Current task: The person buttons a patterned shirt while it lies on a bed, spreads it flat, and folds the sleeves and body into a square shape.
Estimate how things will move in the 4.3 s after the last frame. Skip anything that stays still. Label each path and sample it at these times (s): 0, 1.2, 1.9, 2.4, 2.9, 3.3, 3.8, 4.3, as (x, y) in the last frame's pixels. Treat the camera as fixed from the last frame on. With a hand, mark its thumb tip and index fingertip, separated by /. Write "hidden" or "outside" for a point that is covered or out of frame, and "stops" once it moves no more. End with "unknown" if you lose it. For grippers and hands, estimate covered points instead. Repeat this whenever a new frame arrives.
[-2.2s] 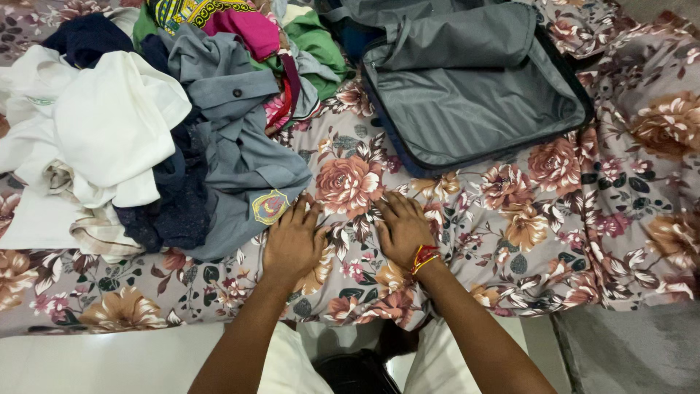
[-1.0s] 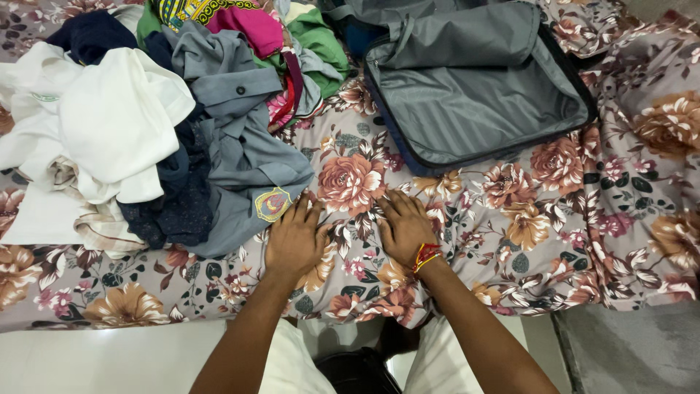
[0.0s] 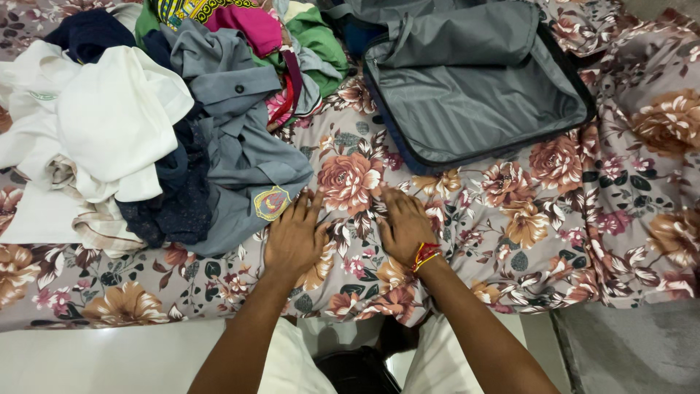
navy patterned button-up shirt: (177, 193) (177, 201) (365, 244) (551, 285) (477, 247) (462, 244) (518, 225) (503, 238)
navy T-shirt with yellow logo: (94, 34) (94, 34) (94, 34) (264, 174) (139, 160) (230, 203) (152, 155) (64, 121)
gray button-up shirt: (237, 131) (237, 131) (237, 131) (237, 131) (171, 100) (207, 130) (206, 105) (154, 150)
left hand: (325, 224)/(318, 188) (262, 259)/(247, 250) (258, 322)/(266, 295) (272, 249)/(259, 217) (104, 172)/(73, 178) (261, 265)/(246, 263) (158, 192)/(166, 170) (60, 177)/(51, 152)
right hand: (381, 219)/(386, 185) (272, 258)/(277, 219) (423, 242)/(412, 233) (599, 205)/(579, 187) (549, 190)/(530, 177) (525, 197)/(504, 185) (692, 163)/(659, 146) (605, 183)/(574, 173)

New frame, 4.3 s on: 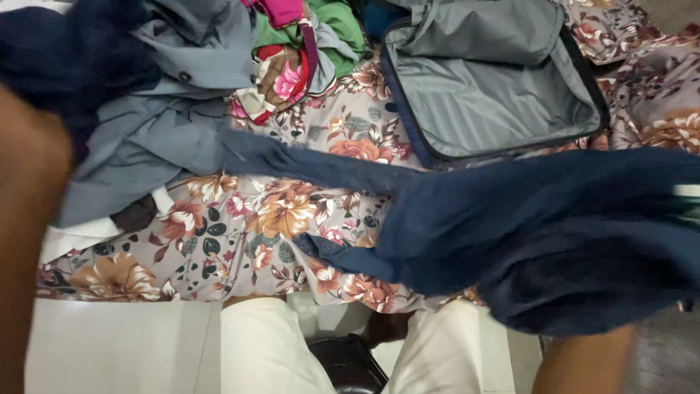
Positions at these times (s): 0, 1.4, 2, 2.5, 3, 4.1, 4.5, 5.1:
navy patterned button-up shirt: (536, 235) (326, 197) (338, 212) (367, 259) (384, 266) (433, 194) outside (467, 217)
navy T-shirt with yellow logo: (71, 60) (178, 140) stops
gray button-up shirt: (170, 104) (248, 37) stops
left hand: (63, 122)/(54, 94) (276, 221)/(273, 173) (327, 283)/(330, 262) (398, 373)/(457, 335) (531, 376)/(563, 346) (254, 61)/outside unknown
right hand: (647, 189)/(615, 176) (475, 245)/(483, 232) (363, 252)/(362, 250) (427, 303)/(434, 260) (470, 313)/(477, 270) (641, 171)/(624, 138) outside (591, 83)/(666, 16)

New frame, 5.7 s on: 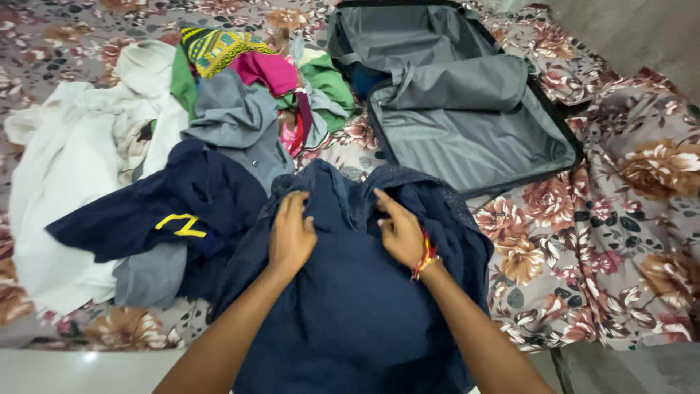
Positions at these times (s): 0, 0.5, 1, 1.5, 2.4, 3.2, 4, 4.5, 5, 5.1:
navy patterned button-up shirt: (355, 279) (355, 280) (348, 293) (345, 276) (343, 279) (362, 251) (360, 260) (361, 261) (349, 265) (349, 262)
left hand: (316, 218)/(309, 192) (301, 226)/(284, 212) (302, 233)/(302, 215) (303, 232)/(300, 219) (298, 203)/(293, 209) (304, 272)/(289, 253) (304, 302)/(287, 274) (411, 331)/(410, 310) (340, 257)/(340, 241) (334, 233)/(335, 220)
right hand: (380, 226)/(378, 191) (410, 209)/(413, 180) (382, 198)/(387, 191) (395, 166)/(397, 162) (375, 188)/(377, 179) (435, 240)/(441, 232) (442, 277)/(450, 264) (457, 298)/(456, 296) (410, 278)/(404, 270) (407, 242)/(402, 233)

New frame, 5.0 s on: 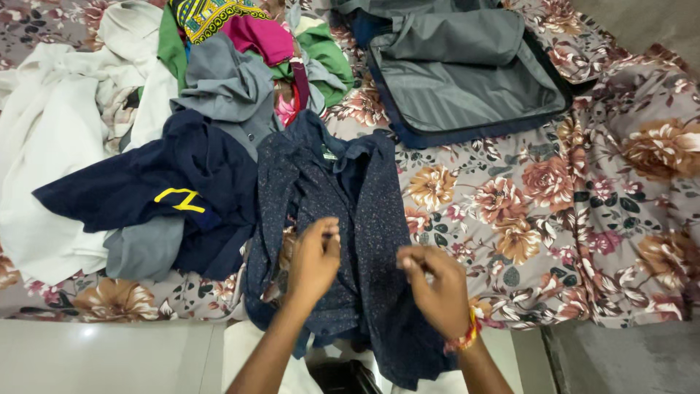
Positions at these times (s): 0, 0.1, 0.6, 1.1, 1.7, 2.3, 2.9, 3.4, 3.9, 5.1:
navy patterned button-up shirt: (345, 246) (345, 243) (341, 233) (337, 228) (334, 215) (342, 200) (347, 188) stops
left hand: (335, 238)/(335, 221) (328, 212)/(329, 198) (327, 171)/(303, 147) (327, 164)/(314, 152) (328, 159)/(323, 152) (354, 136)/(351, 130) (361, 144)/(360, 135) stops
right hand: (408, 260)/(402, 253) (406, 223)/(401, 214) (373, 114)/(378, 114) (369, 157)/(369, 158) (350, 149)/(357, 150) (376, 151)/(376, 139) (373, 159)/(375, 149) stops

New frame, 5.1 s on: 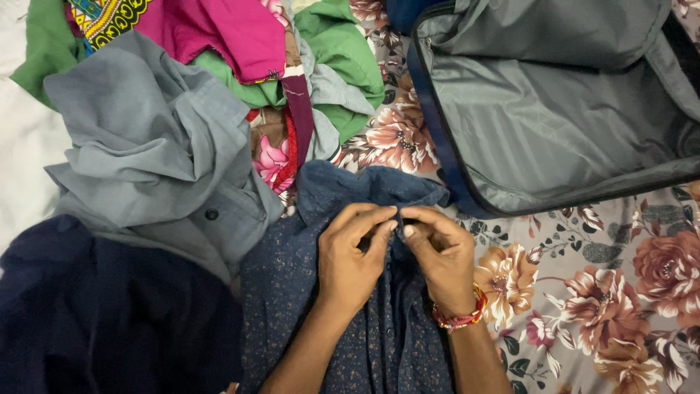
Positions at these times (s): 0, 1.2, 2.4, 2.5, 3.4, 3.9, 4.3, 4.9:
left hand: (391, 223)/(391, 208) (388, 223)/(383, 210) (381, 213)/(373, 209) (382, 220)/(367, 224) (409, 269)/(403, 252) (413, 271)/(406, 254) (403, 257)/(400, 247) (403, 254)/(398, 244)
right hand: (406, 231)/(404, 214) (399, 230)/(404, 222) (414, 223)/(408, 220) (405, 236)/(405, 240) (420, 258)/(425, 226) (409, 253)/(418, 230) (417, 253)/(420, 225) (445, 248)/(427, 222)

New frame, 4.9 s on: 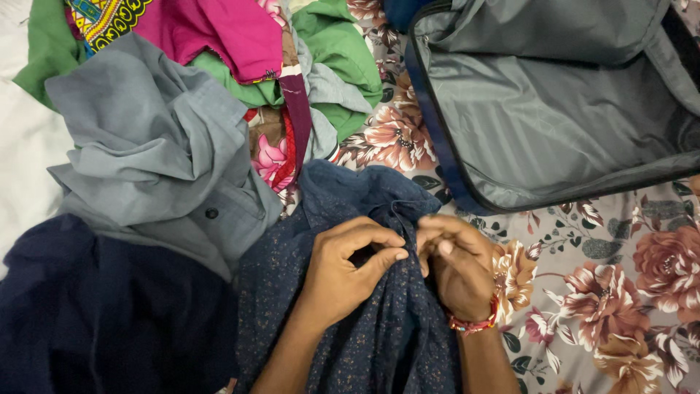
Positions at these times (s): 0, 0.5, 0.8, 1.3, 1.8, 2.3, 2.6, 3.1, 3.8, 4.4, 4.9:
navy patterned button-up shirt: (361, 295) (361, 296) (361, 296) (360, 296) (358, 297) (358, 298) (358, 318) (356, 353) (355, 362) (348, 364) (347, 383)
left hand: (402, 251)/(398, 241) (395, 243)/(396, 236) (391, 244)/(391, 237) (385, 246)/(378, 240) (392, 245)/(382, 236) (388, 230)/(372, 236) (390, 294)/(376, 299) (374, 321)/(373, 301) (372, 320)/(363, 299) (350, 312)/(347, 295) (375, 345)/(380, 324)
right hand: (445, 246)/(427, 220) (403, 248)/(411, 209) (394, 249)/(396, 214) (399, 249)/(408, 230) (408, 248)/(424, 227) (415, 238)/(419, 224) (415, 290)/(418, 289) (386, 323)/(399, 305) (401, 291)/(397, 288) (397, 292)/(395, 282) (397, 303)/(401, 305)

